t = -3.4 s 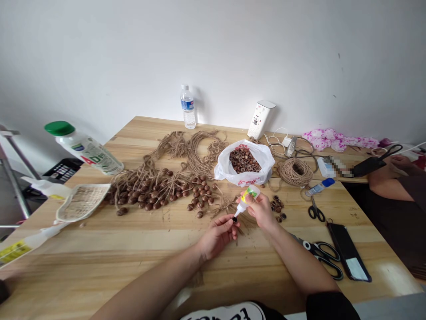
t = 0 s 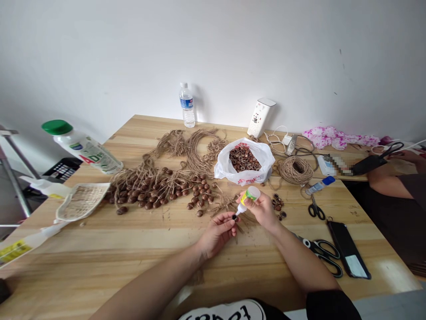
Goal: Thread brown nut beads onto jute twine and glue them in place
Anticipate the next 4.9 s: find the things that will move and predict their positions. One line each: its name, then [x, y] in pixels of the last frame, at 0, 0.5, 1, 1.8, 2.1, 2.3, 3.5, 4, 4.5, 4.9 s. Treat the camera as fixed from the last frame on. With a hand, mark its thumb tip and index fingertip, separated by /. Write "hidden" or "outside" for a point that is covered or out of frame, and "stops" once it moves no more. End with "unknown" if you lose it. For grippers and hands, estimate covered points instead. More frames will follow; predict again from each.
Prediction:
right hand: [243, 199]/[241, 196] [243, 201]/[240, 198] [243, 205]/[240, 201] [242, 208]/[239, 205] [241, 209]/[238, 206] [241, 208]/[239, 206] [242, 208]/[238, 206] [246, 200]/[242, 198] [241, 209]/[239, 205] [243, 207]/[240, 202]

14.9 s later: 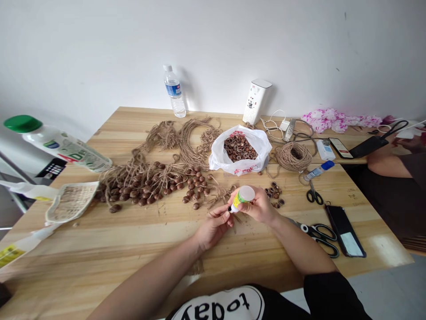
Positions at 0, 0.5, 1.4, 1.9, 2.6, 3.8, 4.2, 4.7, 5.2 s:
small white glue bottle with yellow-green label: [242, 197] [242, 198] [242, 198] [242, 197] [241, 196] [243, 193] [245, 192] [261, 180] [301, 172]
dark brown nut bead: [230, 209] [230, 209] [230, 209] [231, 211] [232, 212] [232, 212] [231, 212] [231, 211] [214, 200]
left hand: [231, 214]/[232, 207] [231, 215]/[231, 207] [230, 214]/[233, 208] [231, 216]/[233, 207] [232, 217]/[234, 210] [232, 217]/[234, 208] [232, 217]/[233, 207] [231, 216]/[233, 206] [211, 202]/[213, 203]
right hand: [236, 207]/[233, 202] [236, 208]/[232, 203] [235, 208]/[232, 201] [236, 207]/[232, 200] [234, 203]/[232, 199] [235, 202]/[234, 197] [238, 200]/[236, 196] [266, 176]/[257, 169] [310, 168]/[303, 170]

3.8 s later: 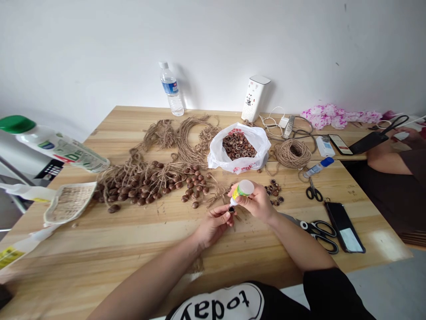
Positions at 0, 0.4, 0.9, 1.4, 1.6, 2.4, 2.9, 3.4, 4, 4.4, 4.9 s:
small white glue bottle with yellow-green label: [242, 191] [243, 190] [260, 178] [300, 169] [305, 188] [299, 191] stops
dark brown nut bead: [231, 210] [231, 210] [230, 209] [213, 198] [208, 202] [216, 209] [214, 207] [217, 208] [220, 210] stops
left hand: [231, 215]/[233, 206] [231, 215]/[232, 205] [230, 214]/[232, 204] [210, 201]/[212, 202] [207, 203]/[209, 204] [213, 209]/[220, 204] [211, 207]/[219, 202] [215, 209]/[221, 202] [218, 210]/[223, 206] stops
right hand: [234, 200]/[233, 195] [237, 198]/[234, 195] [264, 174]/[256, 167] [309, 165]/[302, 167] [306, 185]/[309, 182] [301, 200]/[301, 197] [228, 220]/[227, 222] [225, 209]/[224, 212] stops

